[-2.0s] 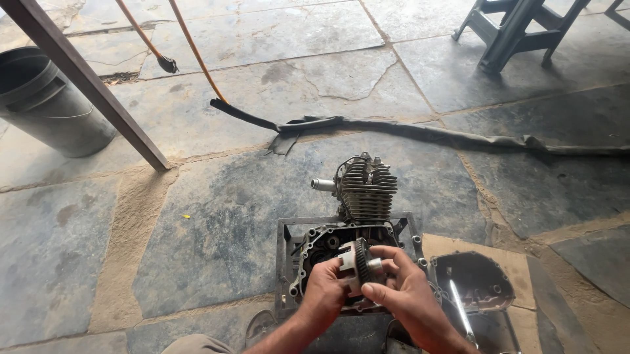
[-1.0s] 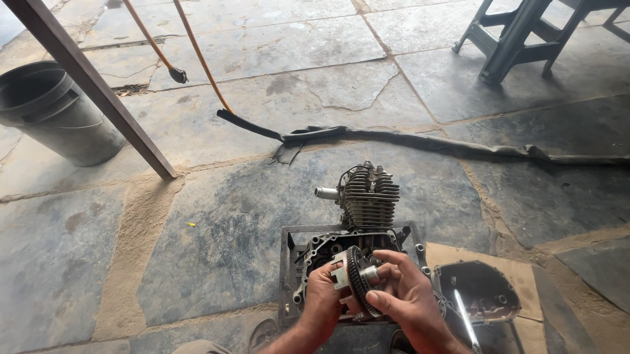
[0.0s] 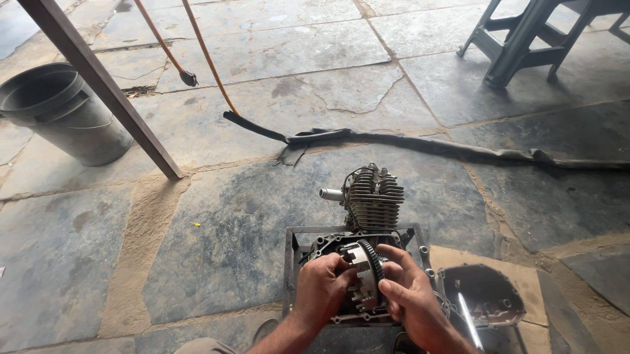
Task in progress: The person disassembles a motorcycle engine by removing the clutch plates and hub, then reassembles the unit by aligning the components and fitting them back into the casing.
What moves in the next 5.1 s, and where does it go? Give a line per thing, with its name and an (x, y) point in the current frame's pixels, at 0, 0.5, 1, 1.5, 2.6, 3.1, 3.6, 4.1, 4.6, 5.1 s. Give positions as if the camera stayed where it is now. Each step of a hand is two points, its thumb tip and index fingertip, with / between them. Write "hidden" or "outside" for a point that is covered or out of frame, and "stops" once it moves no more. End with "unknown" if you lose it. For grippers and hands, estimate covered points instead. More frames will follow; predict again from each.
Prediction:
left hand: (356, 269)/(351, 273) (359, 276)/(352, 275) (360, 271)/(340, 278) (362, 271)/(343, 277) (361, 272)/(349, 277) (367, 275)/(344, 283) (365, 272)/(350, 278) (363, 278)/(348, 282) (363, 272)/(353, 277) (364, 280)/(357, 279)
right hand: (383, 280)/(382, 249) (373, 302)/(380, 253) (387, 270)/(381, 250) (385, 280)/(387, 241) (385, 273)/(390, 243) (390, 267)/(384, 252) (392, 265)/(388, 249) (394, 260)/(373, 261) (379, 272)/(387, 249) (374, 280)/(387, 244)

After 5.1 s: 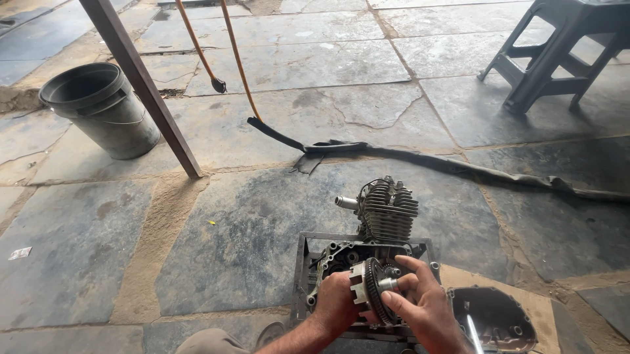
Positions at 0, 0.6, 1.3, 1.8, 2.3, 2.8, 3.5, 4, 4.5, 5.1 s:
left hand: (376, 292)/(370, 290) (376, 293)/(366, 289) (382, 293)/(379, 291) (380, 285)/(377, 283) (377, 286)/(385, 284) (378, 279)/(383, 282) (383, 279)/(374, 290) (380, 279)/(382, 286) (381, 286)/(382, 288) (383, 284)/(385, 283)
right hand: (387, 292)/(401, 257) (406, 281)/(392, 283) (404, 275)/(407, 268) (394, 278)/(400, 261) (385, 289)/(402, 259) (390, 281)/(402, 260) (394, 277)/(388, 270) (399, 272)/(399, 265) (386, 283)/(397, 262) (387, 283)/(397, 261)

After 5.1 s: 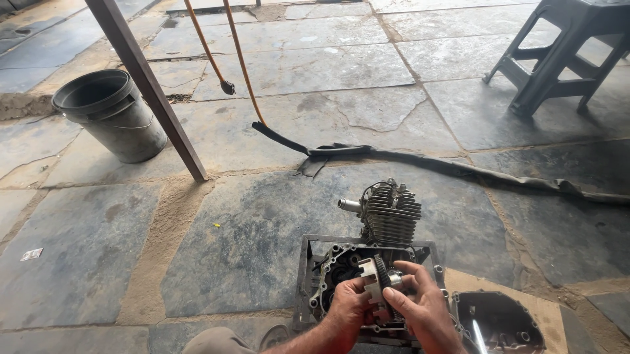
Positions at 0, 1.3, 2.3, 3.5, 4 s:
metal clutch basket with ring gear: (378, 286) (384, 294) (380, 286) (389, 298) (386, 297)
left hand: (385, 287)/(387, 287) (385, 292)/(381, 293) (382, 284)/(380, 285) (388, 294)/(384, 271) (387, 292)/(383, 273)
right hand: (388, 286)/(399, 265) (417, 272)/(396, 275) (413, 291)/(401, 260) (415, 282)/(396, 270) (409, 286)/(392, 276)

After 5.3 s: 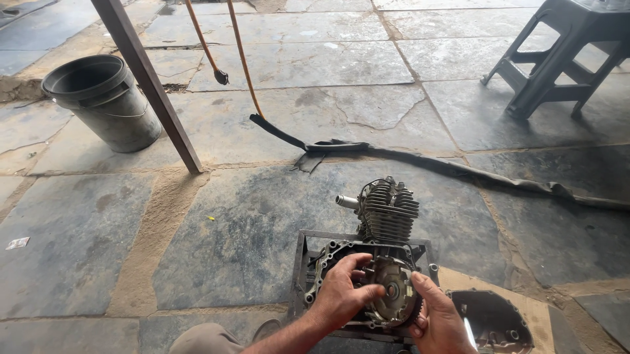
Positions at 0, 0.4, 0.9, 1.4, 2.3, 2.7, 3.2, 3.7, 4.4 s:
metal clutch basket with ring gear: (391, 291) (389, 297) (386, 291) (385, 287) (382, 298) (383, 301) (383, 303) (384, 302) (387, 299)
left hand: (384, 288)/(371, 260) (387, 305)/(372, 272) (389, 298)/(369, 249) (391, 293)/(363, 242) (382, 306)/(376, 250) (384, 306)/(376, 270) (382, 307)/(371, 274) (384, 303)/(366, 249) (383, 301)/(359, 242)
right hand: (419, 275)/(404, 281) (411, 279)/(397, 280) (412, 282)/(400, 272) (414, 283)/(405, 269) (406, 290)/(398, 275) (403, 282)/(395, 279) (403, 286)/(396, 282) (414, 275)/(395, 280) (415, 272)/(396, 276)

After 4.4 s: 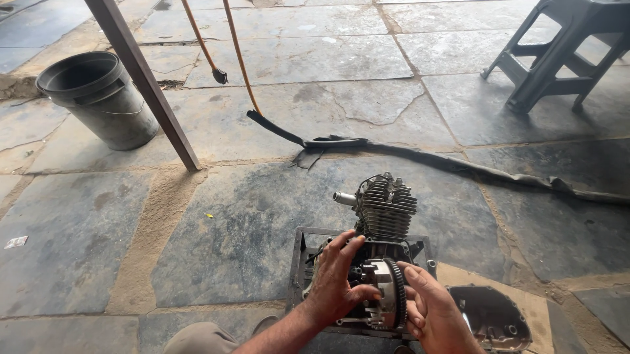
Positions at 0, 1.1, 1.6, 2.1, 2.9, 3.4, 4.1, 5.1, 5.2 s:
left hand: (380, 295)/(356, 236) (379, 292)/(366, 277) (385, 299)/(366, 264) (381, 290)/(370, 259) (381, 296)/(371, 263) (380, 289)/(353, 239) (381, 284)/(370, 249) (378, 287)/(361, 244) (381, 292)/(372, 254)
right hand: (413, 266)/(393, 270) (384, 287)/(398, 267) (400, 276)/(395, 272) (411, 269)/(395, 271) (406, 267)/(402, 268) (413, 265)/(403, 266) stops

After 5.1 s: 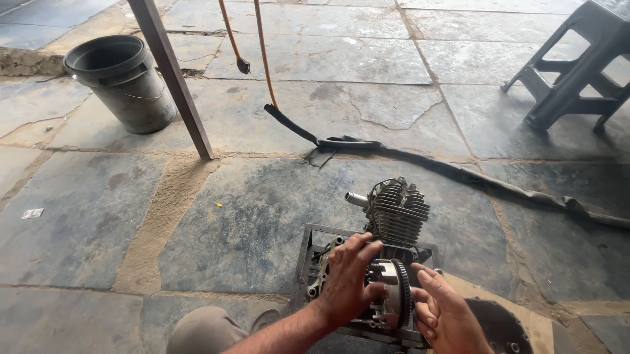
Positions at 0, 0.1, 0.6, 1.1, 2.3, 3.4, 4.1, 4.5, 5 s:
left hand: (389, 290)/(374, 245) (391, 295)/(385, 257) (391, 292)/(382, 252) (386, 307)/(384, 265) (388, 310)/(397, 273) (392, 295)/(389, 268) (392, 290)/(385, 252) (394, 290)/(371, 266) (394, 294)/(373, 278)

